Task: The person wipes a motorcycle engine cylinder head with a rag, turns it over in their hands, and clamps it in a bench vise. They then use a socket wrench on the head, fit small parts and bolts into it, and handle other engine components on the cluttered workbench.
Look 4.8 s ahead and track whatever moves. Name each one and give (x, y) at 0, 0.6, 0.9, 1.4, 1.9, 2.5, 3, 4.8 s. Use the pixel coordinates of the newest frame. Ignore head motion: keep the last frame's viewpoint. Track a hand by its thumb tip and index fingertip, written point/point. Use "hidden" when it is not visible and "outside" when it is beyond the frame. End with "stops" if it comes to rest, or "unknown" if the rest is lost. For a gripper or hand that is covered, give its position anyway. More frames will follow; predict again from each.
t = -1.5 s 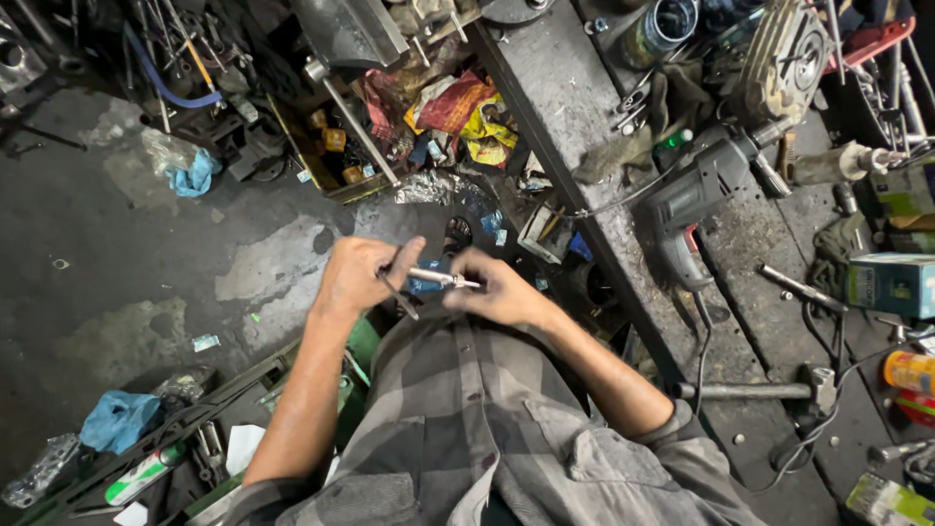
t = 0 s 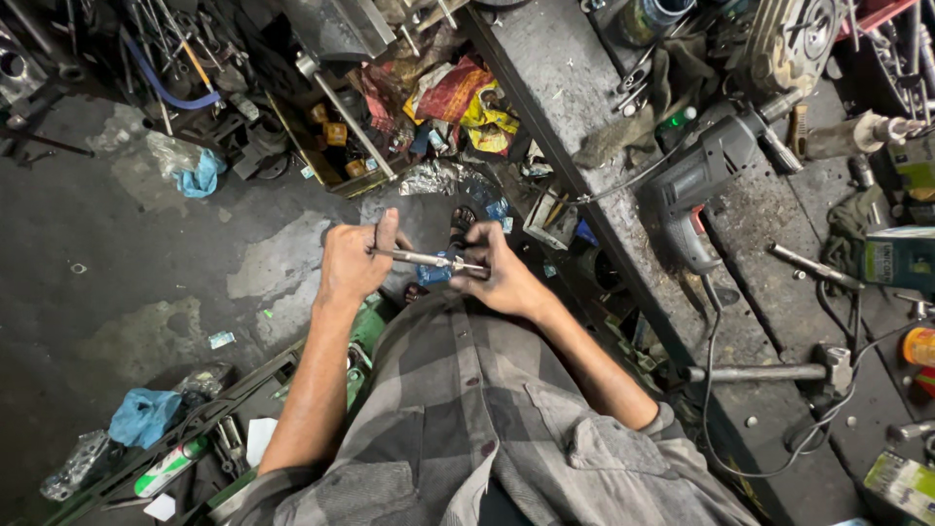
steel T-handle valve seat tool: (424, 260) (456, 235) (492, 178) (494, 135) (437, 167) (453, 220) (452, 174) (393, 246)
small silver cutter head: (459, 264) (488, 245) (525, 198) (839, 69) (737, 11) (638, 7) (575, 5) (575, 5)
small blue cutter head: (592, 4) (592, 4) (592, 4) (592, 4) (592, 4) (556, 42) (524, 77) hidden
left hand: (397, 214)/(404, 243) (436, 187)/(438, 216) (487, 123)/(479, 153) (487, 71)/(486, 113) (408, 165)/(418, 168) (458, 228)/(456, 227) (463, 177)/(452, 170) (419, 259)/(424, 252)
right hand: (456, 277)/(465, 246) (480, 257)/(487, 228) (518, 206)/(524, 185) (823, 72)/(844, 58) (745, 11)/outside (600, 5)/outside (531, 79)/(523, 65) unknown

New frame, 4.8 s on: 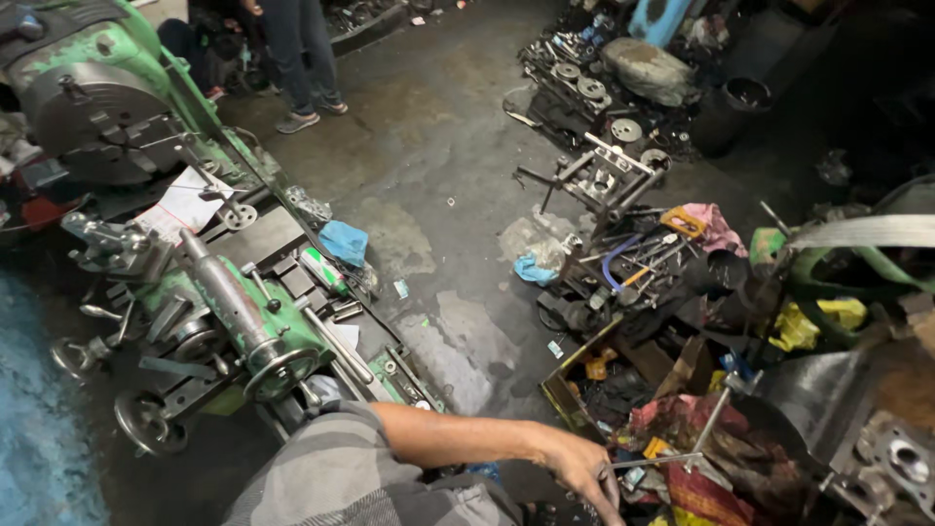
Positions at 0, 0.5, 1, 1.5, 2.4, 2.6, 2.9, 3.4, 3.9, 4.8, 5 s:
steel T-handle valve seat tool: (611, 489) (590, 472) (600, 475) (617, 520) outside outside outside outside outside outside outside
left hand: (613, 524)/(609, 524) (589, 502)/(589, 501) (600, 513)/(596, 507) outside outside outside outside outside outside outside outside

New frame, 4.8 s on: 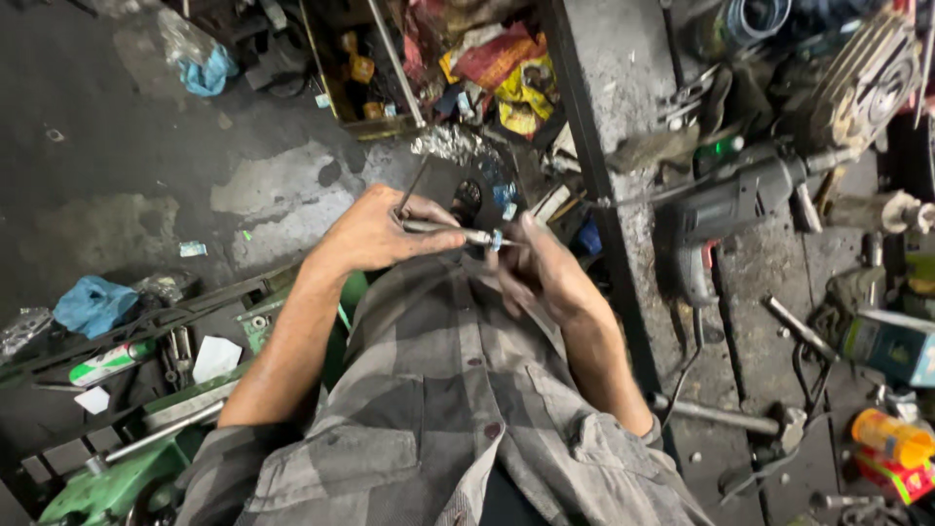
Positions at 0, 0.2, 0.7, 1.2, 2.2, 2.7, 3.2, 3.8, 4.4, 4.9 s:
steel T-handle valve seat tool: (444, 231) (442, 216) (482, 137) (638, 39) outside outside outside outside outside outside
small blue cutter head: (497, 241) (493, 225) (530, 124) outside outside outside outside outside outside outside
left hand: (456, 246)/(455, 231) (455, 228)/(455, 216) (494, 148)/(492, 135) (415, 81)/(401, 77) (434, 146)/(416, 96) (403, 78)/(367, 61) outside outside outside (429, 16)/outside
right hand: (530, 219)/(506, 274) (526, 197)/(505, 265) (543, 169)/(511, 149) (635, 80)/(616, 30) outside outside outside outside outside outside

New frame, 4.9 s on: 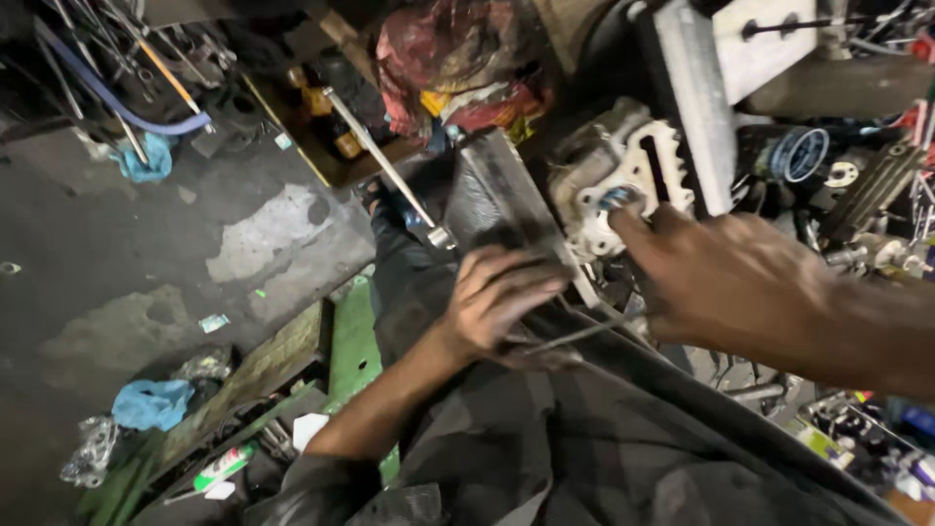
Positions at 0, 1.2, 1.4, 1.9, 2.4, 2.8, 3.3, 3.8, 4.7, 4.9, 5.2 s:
steel T-handle valve seat tool: (628, 234) (631, 248) (692, 277) (727, 267) (640, 251) (703, 267) (647, 237) (689, 290) (633, 258) (654, 249) (704, 260)
small blue cutter head: (617, 200) (622, 211) (622, 211) (623, 211) (623, 211) (618, 206) (611, 198) (613, 201) (617, 207) (632, 217) (625, 210)
left hand: (569, 346)/(555, 278) (582, 357)/(578, 283) (687, 226)/(720, 181) (762, 234)/(673, 243) (582, 357)/(573, 277) (862, 215)/(879, 156) (612, 343)/(589, 339) (626, 314)/(646, 225) (573, 362)/(562, 289) (605, 362)/(605, 279) (883, 176)/(856, 146)
right hand: (665, 317)/(645, 234) (648, 324)/(642, 225) (646, 292)/(666, 266) (819, 268)/(819, 228) (655, 346)/(657, 223) (704, 261)/(682, 266) (717, 290)/(703, 247) (690, 303)/(693, 299) (656, 288)/(658, 210) (673, 312)/(681, 244) (717, 261)/(679, 245)

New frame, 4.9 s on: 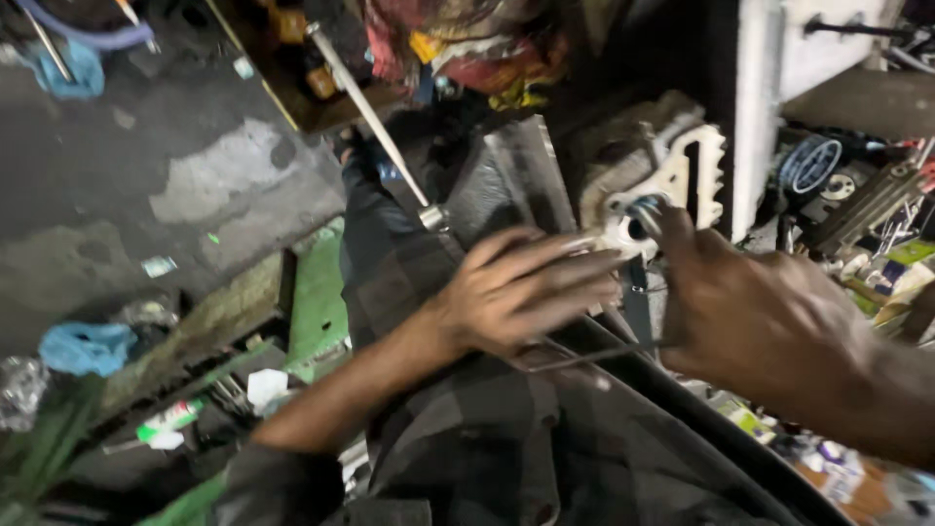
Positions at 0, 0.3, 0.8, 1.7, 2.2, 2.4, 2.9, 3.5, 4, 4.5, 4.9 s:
steel T-handle valve seat tool: (660, 248) (709, 265) (661, 231) (713, 270) (700, 279) (740, 353) (666, 321) (660, 243) (639, 276) (661, 247) (678, 223)
small blue cutter head: (643, 210) (638, 202) (629, 188) (643, 202) (652, 211) (680, 274) hidden hidden hidden hidden (693, 197)
left hand: (597, 368)/(612, 281) (912, 200)/(888, 162) (584, 344)/(583, 324) (821, 218)/(844, 196) (587, 120)/(575, 112) (590, 160)/(592, 153) (572, 178)/(564, 159) (560, 151)/(541, 145) (564, 176)/(540, 172) (571, 192)/(562, 174) (578, 214)/(587, 135)
right hand: (671, 319)/(690, 247) (736, 276)/(691, 249) (705, 313)/(726, 239) (730, 263)/(680, 257) (751, 414)/(749, 318) (759, 420)/(817, 432) (692, 285)/(693, 285) (638, 212)/(655, 224) (604, 224)/(638, 229) (618, 220)/(645, 220) (646, 216)/(663, 211)

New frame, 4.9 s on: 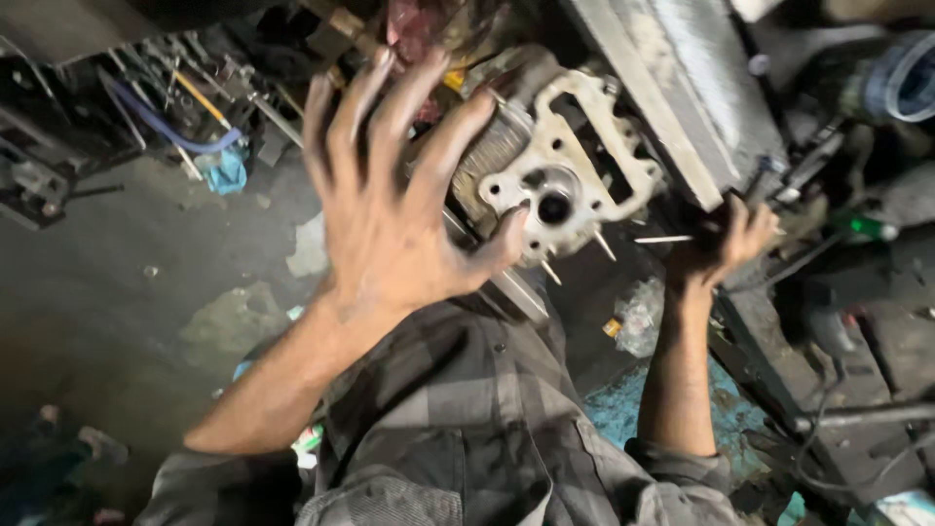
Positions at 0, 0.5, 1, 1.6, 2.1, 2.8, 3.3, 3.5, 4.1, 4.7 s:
steel T-handle valve seat tool: (752, 202) (727, 164) (751, 102) stops
dirty olive rag: (796, 226) (796, 226) (796, 226) (703, 204) (563, 170) (705, 253) (804, 286) (876, 280) (871, 250) (871, 250)
small blue cutter head: (770, 164) (732, 126) (799, 59) stops
dark engine valve: hidden hidden hidden hidden hidden hidden outside outside (855, 289) (581, 242)
left hand: (502, 215)/(462, 127) (337, 168)/(306, 149) (399, 223)/(377, 217) (419, 157)/(403, 146) (431, 162)/(408, 136) (450, 56)/(443, 25) unknown
right hand: (703, 201)/(725, 190) (701, 209)/(719, 172) (735, 161)/(822, 111) outside (546, 245)/(554, 173) (699, 287)/(692, 235) (809, 271)/(848, 241) (909, 247)/outside (787, 172)/(856, 139) (562, 182)/(593, 228)

